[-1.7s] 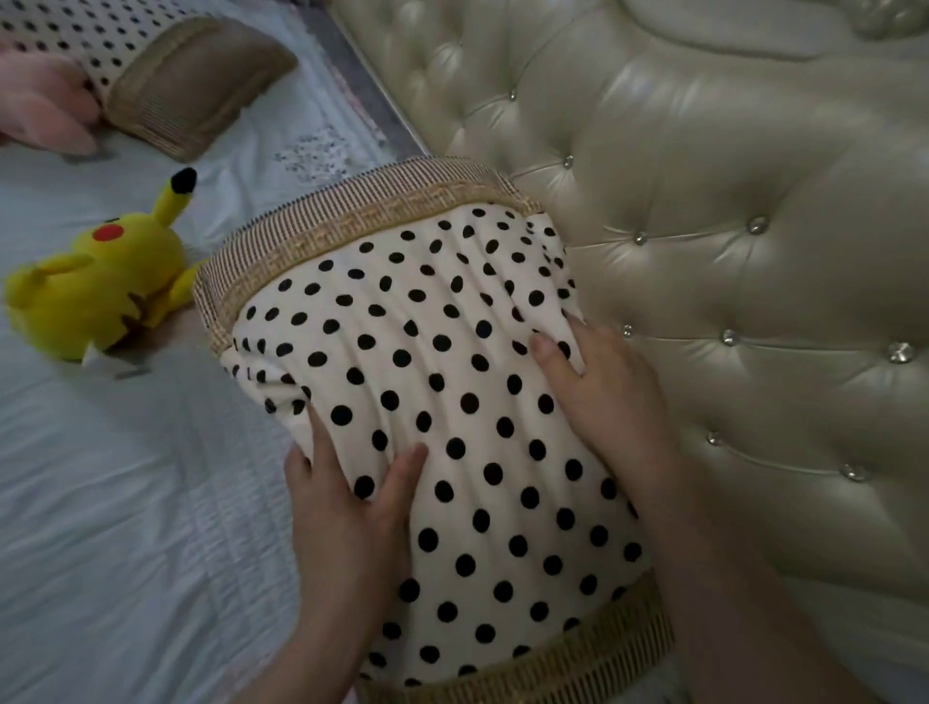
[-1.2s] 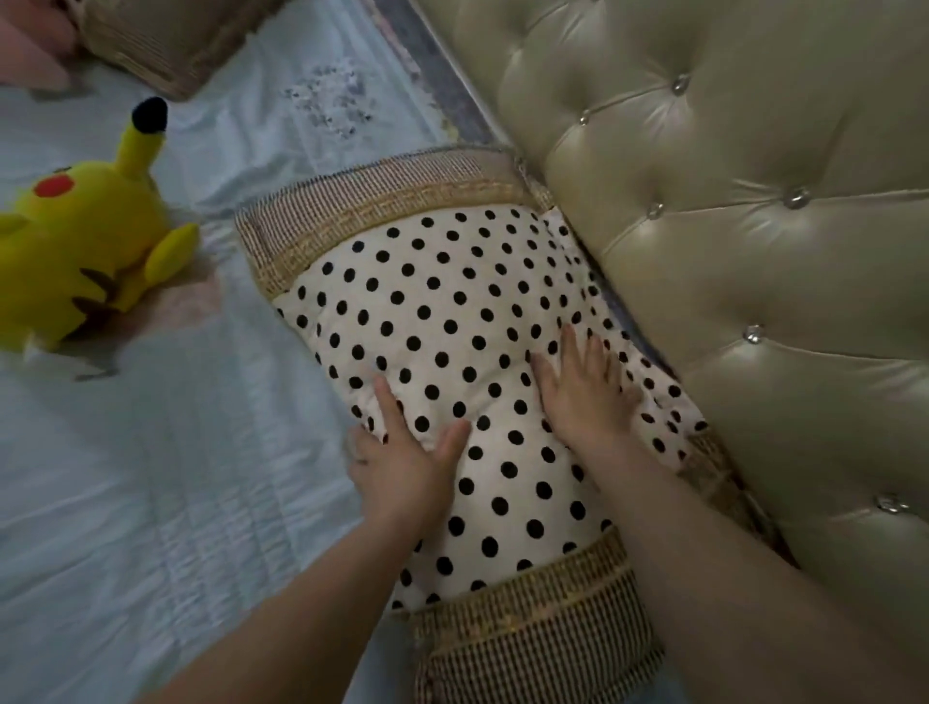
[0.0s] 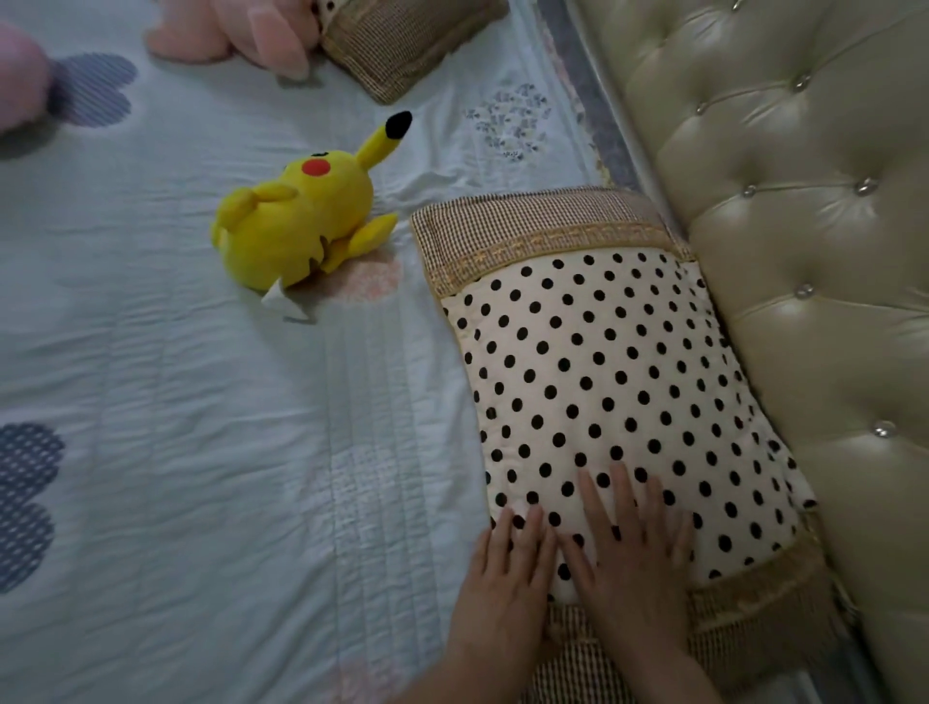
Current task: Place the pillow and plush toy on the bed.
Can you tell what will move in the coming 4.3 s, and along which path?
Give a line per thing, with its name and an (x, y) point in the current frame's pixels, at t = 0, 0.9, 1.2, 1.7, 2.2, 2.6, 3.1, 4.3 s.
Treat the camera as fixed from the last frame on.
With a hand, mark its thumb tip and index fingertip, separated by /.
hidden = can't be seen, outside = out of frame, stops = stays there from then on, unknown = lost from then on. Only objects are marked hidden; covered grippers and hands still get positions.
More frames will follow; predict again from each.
left hand: (560, 637)/(536, 549) (238, 569)/(185, 433) outside outside unknown
right hand: (562, 543)/(590, 479) (229, 514)/(272, 432) (20, 601)/(81, 492) outside unknown

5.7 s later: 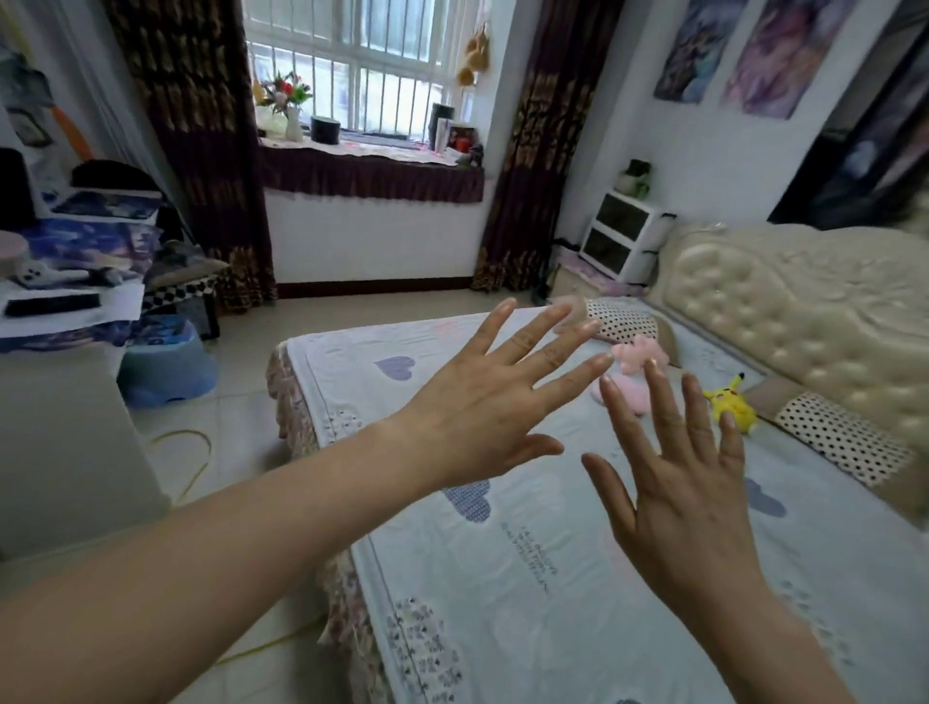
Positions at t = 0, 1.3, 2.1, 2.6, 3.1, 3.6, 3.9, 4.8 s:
left hand: (554, 433)/(597, 341) (401, 210)/(419, 171) (392, 179)/(410, 149) (370, 161)/(388, 135) (373, 155)/(387, 130) (384, 147)/(398, 125) (400, 145)/(416, 124) (468, 162)/(483, 145)
right hand: (593, 450)/(613, 378) (411, 218)/(432, 200) (395, 179)/(418, 167) (372, 157)/(393, 147) (375, 157)/(393, 147) (384, 139)/(398, 128) (401, 136)/(414, 123) (468, 151)/(480, 141)

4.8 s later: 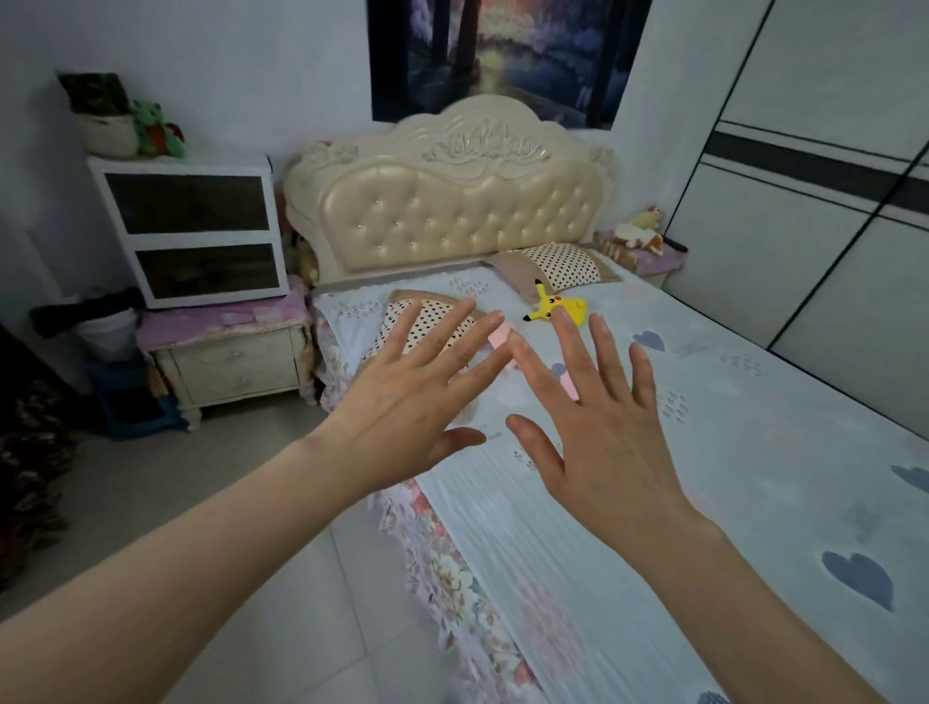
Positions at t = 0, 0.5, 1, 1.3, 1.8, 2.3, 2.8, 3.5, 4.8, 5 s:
polka dot pillow: (428, 331) (428, 331) (428, 331) (428, 331) (428, 331) (426, 323) (468, 297) (445, 330) (437, 334) (437, 335)
left hand: (485, 436)/(506, 338) (400, 274)/(406, 216) (393, 234)/(399, 200) (406, 250)/(407, 230) (424, 309)/(422, 297) (420, 319)/(402, 308) (461, 295)/(451, 274) (456, 311)/(452, 300) (436, 347)/(437, 340) (429, 362)/(430, 352)
right hand: (520, 413)/(521, 338) (447, 260)/(449, 223) (409, 225)/(414, 205) (421, 242)/(426, 230) (448, 307)/(449, 302) (432, 326)/(453, 317) (486, 305)/(491, 293) (459, 309)/(467, 302) (443, 341)/(451, 335) (437, 361)/(444, 350)

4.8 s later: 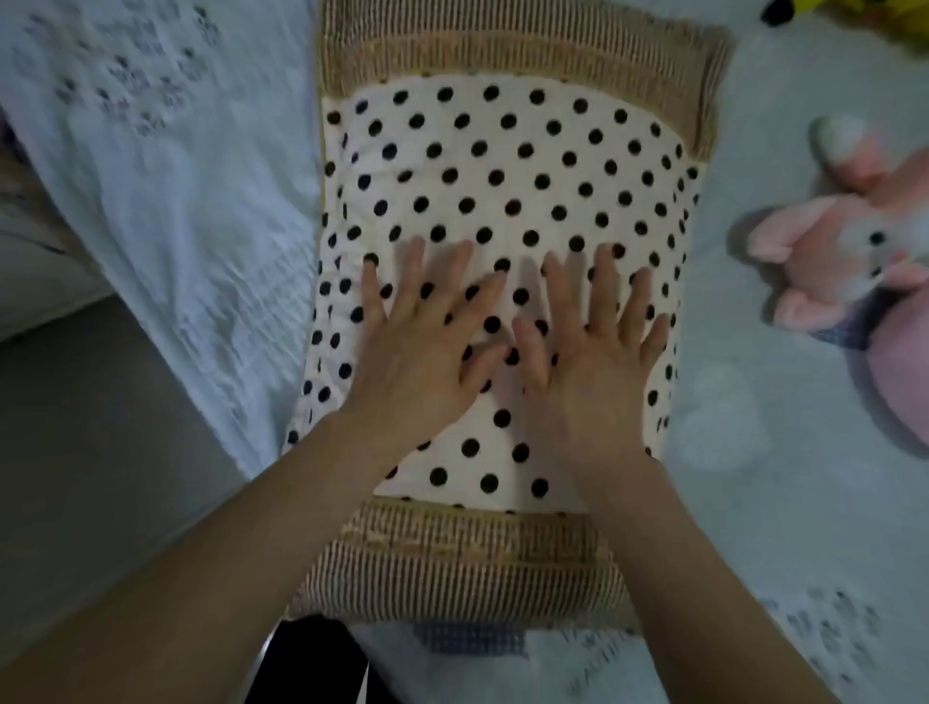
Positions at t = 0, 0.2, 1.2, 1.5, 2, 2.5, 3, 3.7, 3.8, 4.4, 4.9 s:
polka dot pillow: (493, 290) (499, 299) (500, 318) (487, 305) (489, 294) (495, 310) (501, 331) (502, 326) (498, 311) (501, 277) (502, 260)
left hand: (494, 348)/(488, 283) (476, 464)/(473, 386) (510, 200)/(495, 129) (507, 88)/(492, 26) (534, 40)/outside (535, 177)/(538, 111) (507, 413)/(505, 348) (482, 452)/(466, 365) (490, 419)/(471, 343) (524, 143)/(520, 76) (525, 53)/outside
right hand: (525, 325)/(553, 267) (509, 452)/(533, 387) (543, 177)/(586, 132) (532, 79)/(569, 30) (592, 52)/(626, 11) (597, 173)/(646, 123) (523, 379)/(553, 323) (519, 423)/(542, 353) (498, 391)/(525, 329) (542, 135)/(572, 77) (586, 51)/(603, 30)

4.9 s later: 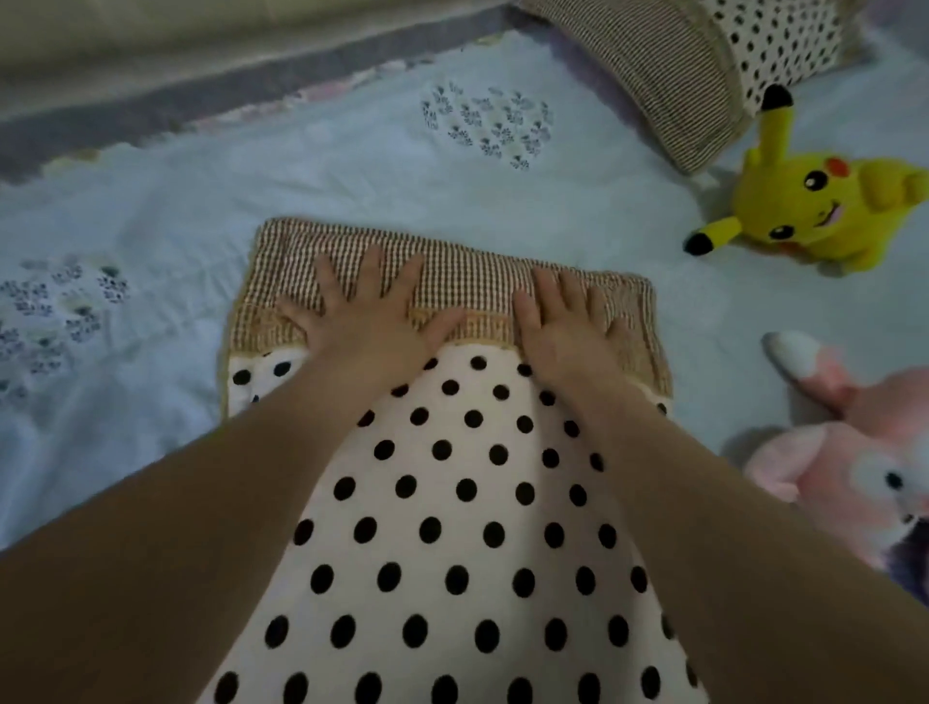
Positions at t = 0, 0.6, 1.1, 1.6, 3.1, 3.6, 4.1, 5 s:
polka dot pillow: (457, 508) (454, 624) (444, 643) (363, 416) (272, 170) (338, 168) (325, 133) (602, 166)
left hand: (464, 297)/(413, 244) (474, 531)/(419, 411) (383, 542)/(293, 445) (269, 278)/(216, 95) (282, 40)/outside (367, 76)/(369, 47) (396, 97)/(391, 55) outside
right hand: (529, 288)/(543, 264) (534, 548)/(592, 456) (541, 553)/(632, 484) (433, 424)/(603, 312) (305, 129)/(407, 98) (372, 141)/(462, 133) (388, 144)/(430, 107) outside

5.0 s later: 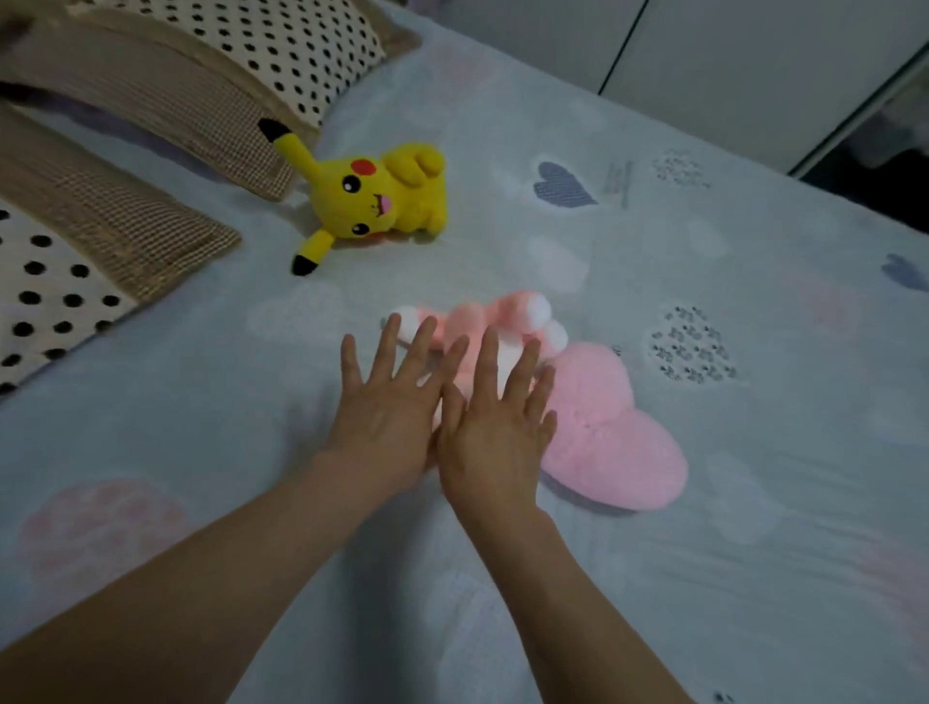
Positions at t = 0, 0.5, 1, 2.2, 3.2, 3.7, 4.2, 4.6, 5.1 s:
pink plush fox: (479, 341) (479, 341) (468, 370) (65, 417) hidden outside hidden hidden hidden
left hand: (452, 398)/(456, 328) (524, 437)/(488, 375) (505, 460)/(482, 434) outside unknown
right hand: (455, 379)/(494, 324) (510, 399)/(495, 313) (459, 409)/(444, 388) outside/(29, 403) unknown

